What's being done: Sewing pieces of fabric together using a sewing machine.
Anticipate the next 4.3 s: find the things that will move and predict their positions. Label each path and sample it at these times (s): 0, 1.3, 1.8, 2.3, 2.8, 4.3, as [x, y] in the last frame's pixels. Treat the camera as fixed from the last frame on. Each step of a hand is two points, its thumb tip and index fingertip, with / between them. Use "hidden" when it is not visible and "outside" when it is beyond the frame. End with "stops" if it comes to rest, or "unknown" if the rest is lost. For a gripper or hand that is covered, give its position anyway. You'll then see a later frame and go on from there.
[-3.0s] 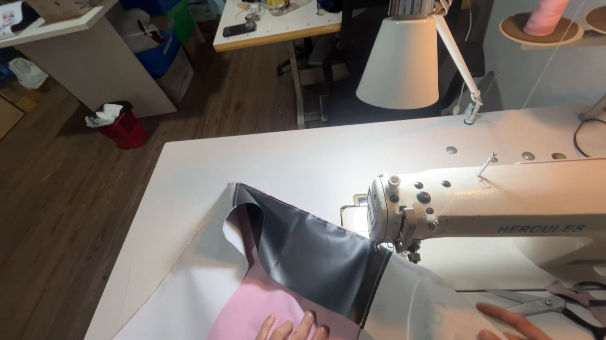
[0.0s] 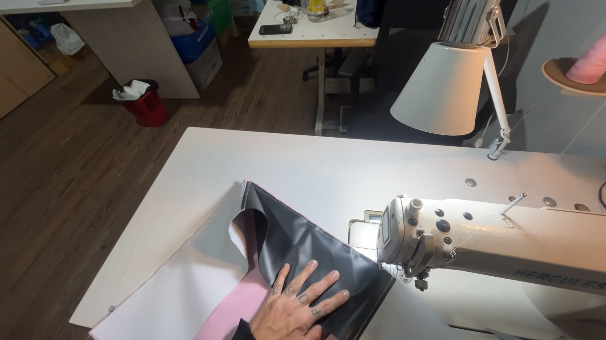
pink, black and white fabric panel: [265, 288] [271, 292] [270, 288] [264, 269] [261, 271] [266, 272]
left hand: [318, 329]/[343, 295] [332, 299]/[342, 276] [331, 293]/[347, 278] [338, 330]/[348, 278] [378, 287]/[360, 273] [359, 283]/[378, 279]
right hand: [569, 314]/[569, 291] [383, 302]/[398, 285] [390, 295]/[393, 303] [387, 291]/[391, 296] [385, 287]/[381, 289] [402, 287]/[409, 298]

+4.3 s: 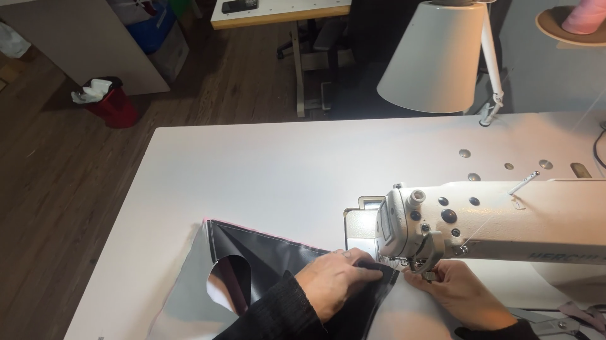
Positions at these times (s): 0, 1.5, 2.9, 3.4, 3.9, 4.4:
pink, black and white fabric panel: [260, 283] [268, 289] [269, 285] [267, 283] [265, 286] [269, 297]
left hand: [361, 284]/[380, 276] [380, 273]/[373, 269] [373, 259]/[365, 259] [371, 262]/[361, 259] [370, 262]/[361, 260] [376, 281]/[372, 272]
right hand: [405, 276]/[414, 285] [387, 274]/[392, 280] [387, 266]/[389, 260] [376, 261]/[378, 239] [379, 266]/[385, 263] [386, 269]/[385, 264]

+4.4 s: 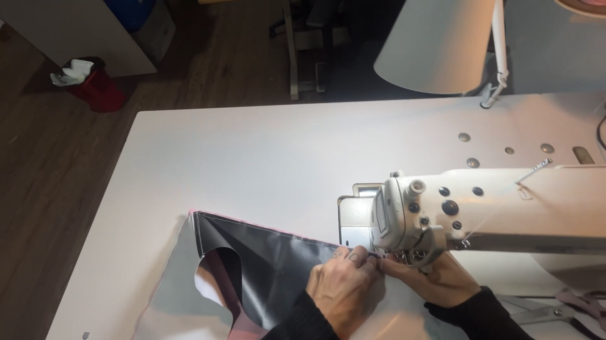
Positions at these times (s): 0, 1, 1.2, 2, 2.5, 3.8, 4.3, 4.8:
pink, black and white fabric panel: [265, 293] [261, 301] [259, 297] [258, 290] [267, 297] [254, 228] [257, 235] [256, 224]
left hand: [377, 279]/[373, 269] [373, 279]/[381, 276] [374, 281]/[383, 278] [370, 280]/[382, 278] [370, 304]/[372, 279] [352, 265]/[377, 262] [351, 268]/[378, 265] [346, 258]/[375, 258]
right hand: [387, 266]/[386, 260] [386, 313]/[395, 330] [381, 311]/[390, 324] [384, 314]/[386, 274] [383, 311]/[382, 268] [369, 303]/[383, 260] stops

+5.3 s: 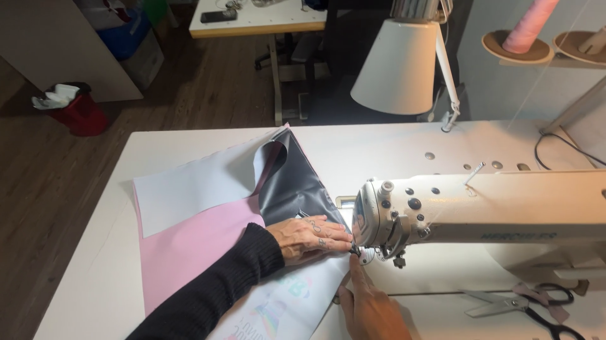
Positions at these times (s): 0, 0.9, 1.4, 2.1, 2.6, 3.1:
right hand: [342, 291]/[358, 253] [408, 312]/[415, 310] [403, 314]/[412, 315] stops

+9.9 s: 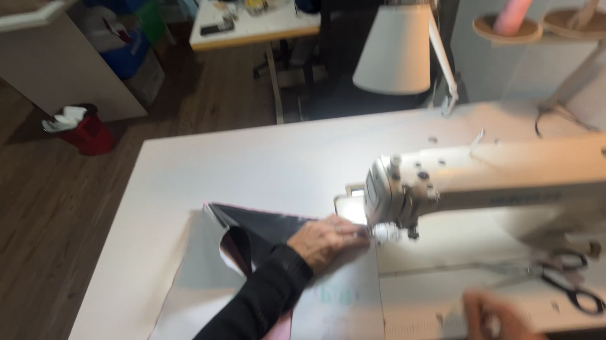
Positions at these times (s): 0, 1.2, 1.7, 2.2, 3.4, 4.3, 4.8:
right hand: [473, 295]/[481, 306] [538, 241]/[556, 245] [535, 243]/[548, 245] [535, 240]/[548, 235] [535, 249]/[531, 260] unknown

